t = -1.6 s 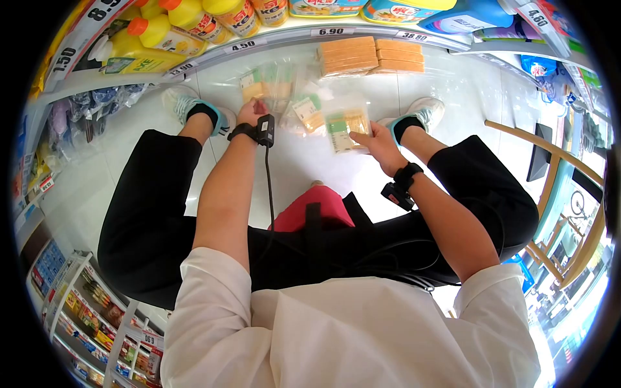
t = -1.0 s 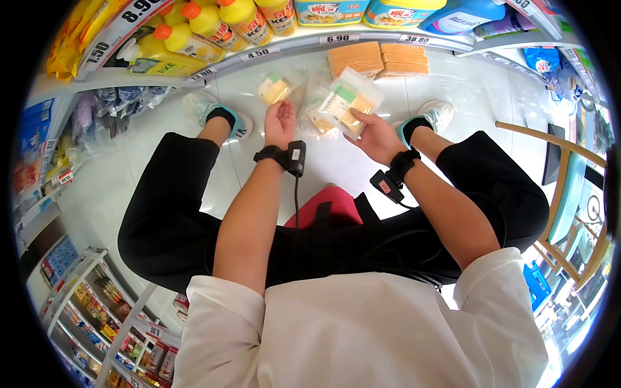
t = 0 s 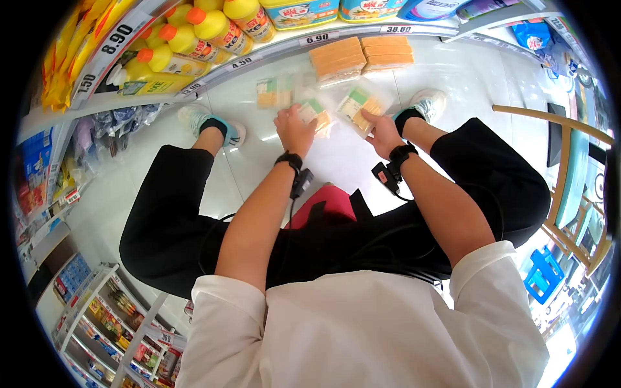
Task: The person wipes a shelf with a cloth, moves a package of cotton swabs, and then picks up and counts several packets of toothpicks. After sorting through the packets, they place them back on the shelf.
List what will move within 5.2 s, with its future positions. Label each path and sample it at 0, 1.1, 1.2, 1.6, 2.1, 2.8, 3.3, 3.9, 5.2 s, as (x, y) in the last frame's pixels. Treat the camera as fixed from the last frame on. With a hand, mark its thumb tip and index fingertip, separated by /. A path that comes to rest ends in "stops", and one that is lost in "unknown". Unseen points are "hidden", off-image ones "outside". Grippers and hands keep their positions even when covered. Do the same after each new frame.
stack of toothpick packets: (362, 109) (349, 116) (352, 114) (351, 116) (348, 117) (331, 117) (333, 108) (324, 103) (363, 92)
left hand: (313, 119)/(299, 105) (325, 114)/(328, 115) (312, 115)/(303, 110) (312, 123)/(294, 112) (319, 114)/(316, 110) (320, 104)/(332, 101) (317, 101)/(331, 96) (311, 107)/(321, 98) (345, 88)/(363, 80)
right hand: (363, 106)/(362, 108) (353, 114)/(350, 111) (354, 114)/(352, 111) (352, 118)/(350, 116) (351, 118)/(347, 116) (342, 131)/(339, 116) (343, 115)/(355, 88) (375, 91)/(388, 102) (378, 86)/(350, 83)

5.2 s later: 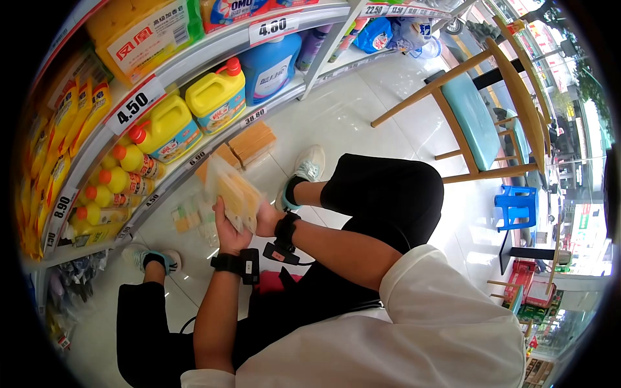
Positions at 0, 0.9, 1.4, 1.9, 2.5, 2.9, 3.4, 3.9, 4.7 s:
stack of toothpick packets: (234, 192) (243, 187) (250, 179) (199, 172) (134, 267) hidden hidden hidden hidden
left hand: (219, 197)/(232, 183) (227, 203)/(241, 182) (224, 190)/(238, 171) (173, 179)/(193, 128) (157, 339)/(115, 205) unknown
right hand: (238, 184)/(220, 191) (234, 211)/(221, 194) (240, 169)/(228, 172) (257, 136)/(208, 132) (437, 186)/(382, 78) unknown

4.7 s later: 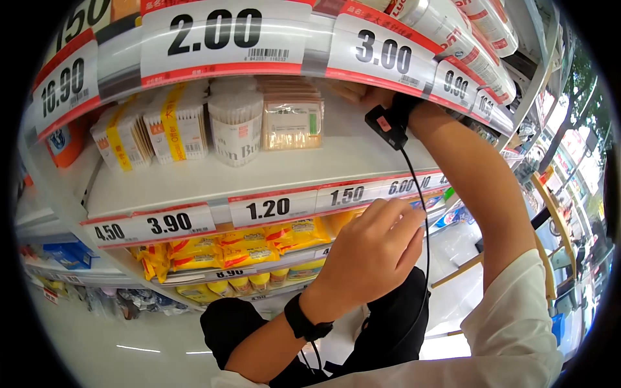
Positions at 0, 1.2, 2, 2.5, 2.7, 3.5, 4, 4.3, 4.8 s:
left hand: (414, 231)/(420, 217) (399, 215)/(403, 210) (397, 218)/(398, 212) (396, 221)/(396, 214) (400, 222)/(399, 217) (401, 223)/(397, 218) (404, 224)/(400, 220) (405, 227)/(404, 219) (406, 232)/(405, 225)
right hand: (353, 53)/(345, 50) (351, 42)/(355, 42) (308, 42)/(318, 43) (297, 60)/(316, 53) (296, 66)/(317, 57) (295, 69)/(324, 58) (323, 92)/(317, 62) (317, 80)/(326, 66) (329, 82)/(329, 82)

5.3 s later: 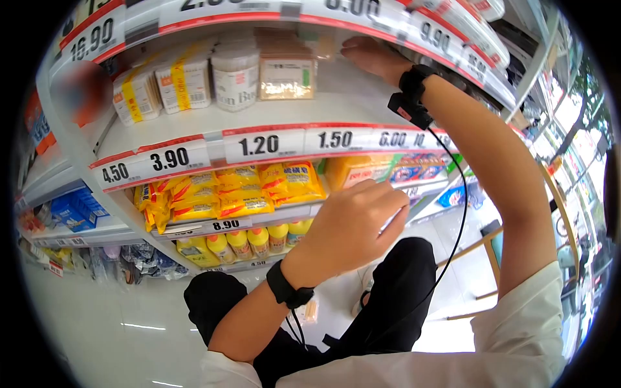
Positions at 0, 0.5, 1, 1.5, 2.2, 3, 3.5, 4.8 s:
bunch of toothpick packets: hidden hidden (277, 289) (277, 289) (279, 286) (331, 270) (313, 293) (318, 300)
left hand: (399, 210)/(399, 205) (312, 260)/(307, 258) (278, 292)/(273, 285) (282, 302)/(283, 273) (286, 296)/(278, 271) (353, 277)/(339, 256) (319, 260)/(336, 268) (327, 271)/(321, 277)
right hand: (342, 51)/(344, 48) (358, 257)/(347, 246) (338, 302)/(335, 298) (349, 328)/(350, 325) (349, 330)/(347, 325) (354, 268)/(341, 267) (347, 290)/(345, 278) (338, 301)/(335, 288)

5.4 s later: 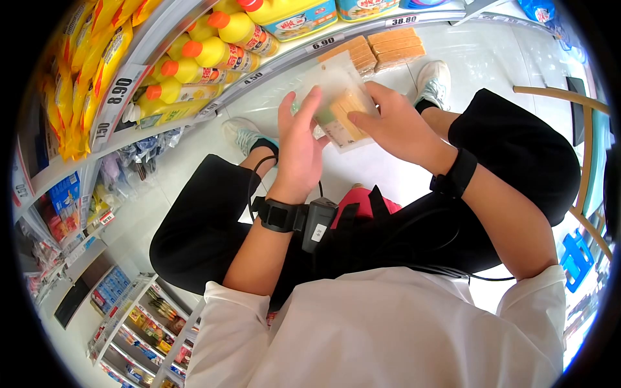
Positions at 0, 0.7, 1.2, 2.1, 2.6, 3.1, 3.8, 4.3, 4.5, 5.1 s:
bunch of toothpick packets: (342, 105) (344, 105) (342, 108) (347, 92) (363, 70) (364, 62) (370, 60) (360, 64) (350, 71) (350, 94)
left hand: (314, 89)/(304, 91) (302, 84)/(334, 79) (288, 86)/(298, 76) (315, 92)/(335, 89) (315, 112)/(311, 113) (336, 129)/(320, 124) (346, 122)/(340, 114) (300, 91)/(315, 74) (300, 97)/(317, 78) (367, 130)/(343, 97)
right hand: (353, 112)/(359, 101) (346, 99)/(349, 79) (348, 107)/(353, 92) (355, 87)/(360, 75) (369, 77)/(378, 57) (370, 73)/(381, 49) (373, 69)/(382, 52) (367, 64)/(370, 46) (359, 72)/(365, 53) (323, 125)/(375, 52)

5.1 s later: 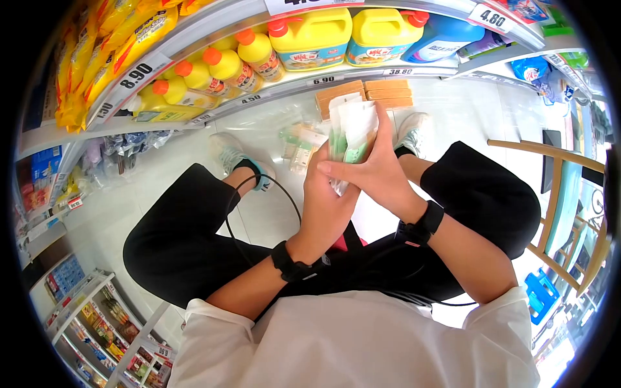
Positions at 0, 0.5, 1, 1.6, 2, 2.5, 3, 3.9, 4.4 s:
bunch of toothpick packets: (350, 138) (356, 145) (365, 104) hidden hidden hidden hidden hidden hidden
left hand: (358, 171)/(344, 139) (354, 176)/(331, 137) (404, 225)/(347, 77) unknown
right hand: (326, 162)/(377, 103) (345, 150)/(360, 119) (336, 220)/(380, 15) unknown

